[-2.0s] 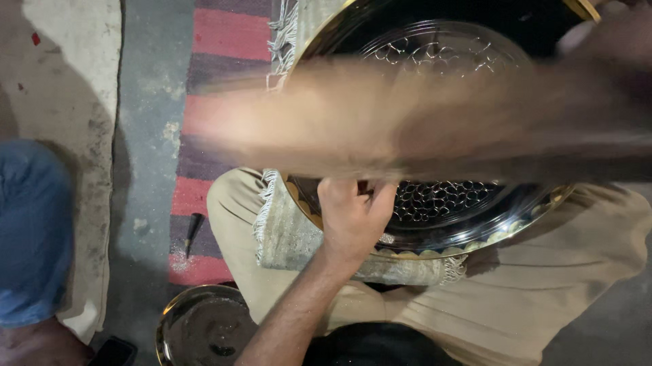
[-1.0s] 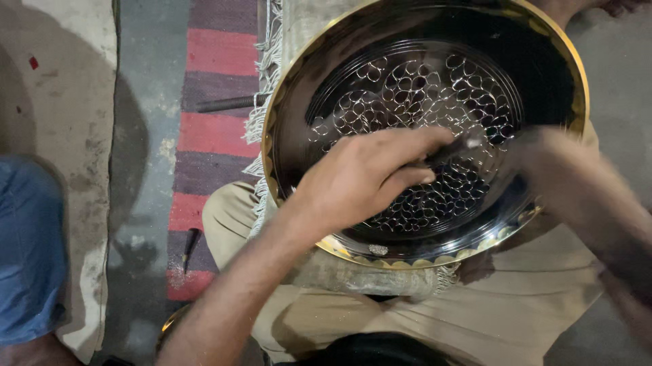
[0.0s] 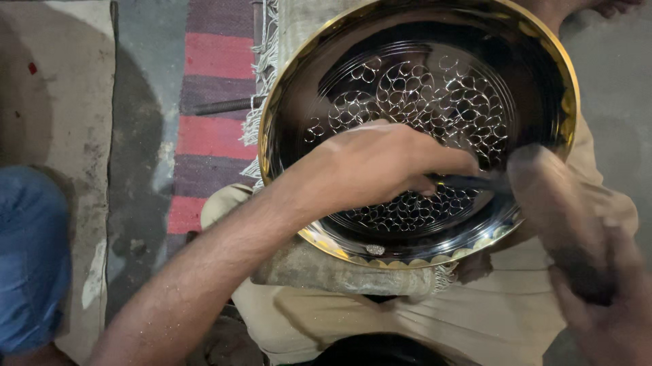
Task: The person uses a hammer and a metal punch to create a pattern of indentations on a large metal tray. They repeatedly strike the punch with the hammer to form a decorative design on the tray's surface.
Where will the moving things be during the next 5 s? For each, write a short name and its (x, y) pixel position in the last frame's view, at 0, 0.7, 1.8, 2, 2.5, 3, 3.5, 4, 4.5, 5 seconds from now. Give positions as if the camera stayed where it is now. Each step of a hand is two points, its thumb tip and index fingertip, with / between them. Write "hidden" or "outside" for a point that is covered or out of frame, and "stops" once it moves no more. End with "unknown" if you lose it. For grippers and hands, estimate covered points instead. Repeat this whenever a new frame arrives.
wooden bat-shaped mallet: (565, 224) (553, 163) (631, 237) (639, 275) (624, 275) (580, 230) (539, 179) (621, 166) (595, 59) (481, 112)
dark metal punch: (466, 182) (413, 151) (467, 193) (456, 172) (473, 190) (470, 159) (423, 145) (456, 151) (413, 145) (369, 165)
left hand: (433, 187)/(475, 164) (410, 176)/(405, 139) (431, 196)/(465, 165) (434, 193)/(463, 155) (430, 193)/(471, 172) (435, 177)/(462, 140) (420, 169)/(418, 124) (434, 174)/(456, 132) (415, 167)/(404, 132) (400, 171)/(375, 164)
right hand: (553, 266)/(581, 250) (588, 219)/(586, 214) (591, 261)/(604, 276) (599, 271)/(614, 295) (562, 269)/(578, 264) (550, 273)/(604, 234) (494, 240)/(538, 202) (569, 235)/(599, 204) (582, 186)/(602, 155) (566, 139)/(584, 107)

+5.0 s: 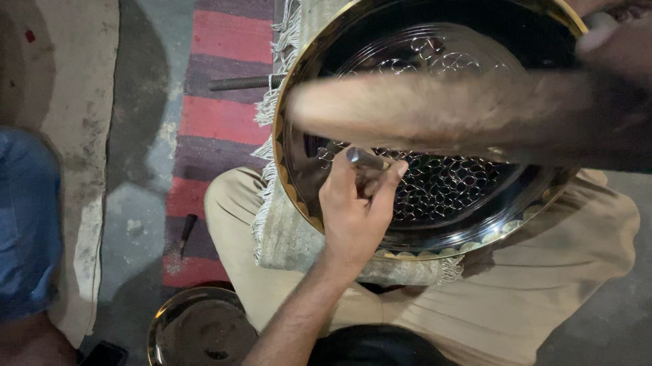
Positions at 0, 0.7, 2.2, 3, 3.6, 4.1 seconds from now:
wooden bat-shaped mallet: (479, 114) (504, 116) (575, 216) (601, 268) (565, 189) (528, 99)
dark metal punch: (368, 160) (385, 160) (471, 173) (484, 187) (453, 151) (388, 155)
left hand: (398, 167)/(375, 159) (409, 162)/(390, 145) (438, 186)/(476, 151) (440, 177)/(487, 174) (428, 174)/(449, 133) (403, 171)/(387, 147)
right hand: (561, 144)/(579, 114) (568, 179)/(587, 148) (519, 265)/(570, 247) (517, 274)/(562, 267) (558, 245)/(576, 240) (555, 172)/(573, 163)

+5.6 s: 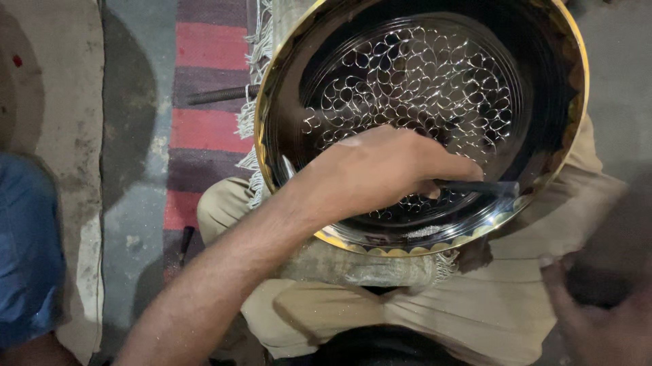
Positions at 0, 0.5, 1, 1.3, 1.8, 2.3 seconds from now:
wooden bat-shaped mallet: (616, 249) (598, 171) (508, 135) (459, 127) (506, 159) (569, 203)
dark metal punch: (476, 187) (446, 152) (378, 167) (364, 179) (433, 155) (459, 172)
left hand: (438, 184)/(476, 173) (424, 176)/(442, 138) (400, 172)/(383, 144) (391, 175)/(373, 173) (424, 179)/(425, 142) (436, 190)/(464, 154)
right hand: (549, 267)/(584, 256) (556, 233)/(571, 218) (554, 164)/(565, 147) (542, 158)/(553, 139) (541, 176)/(553, 153) (554, 257)/(582, 233)

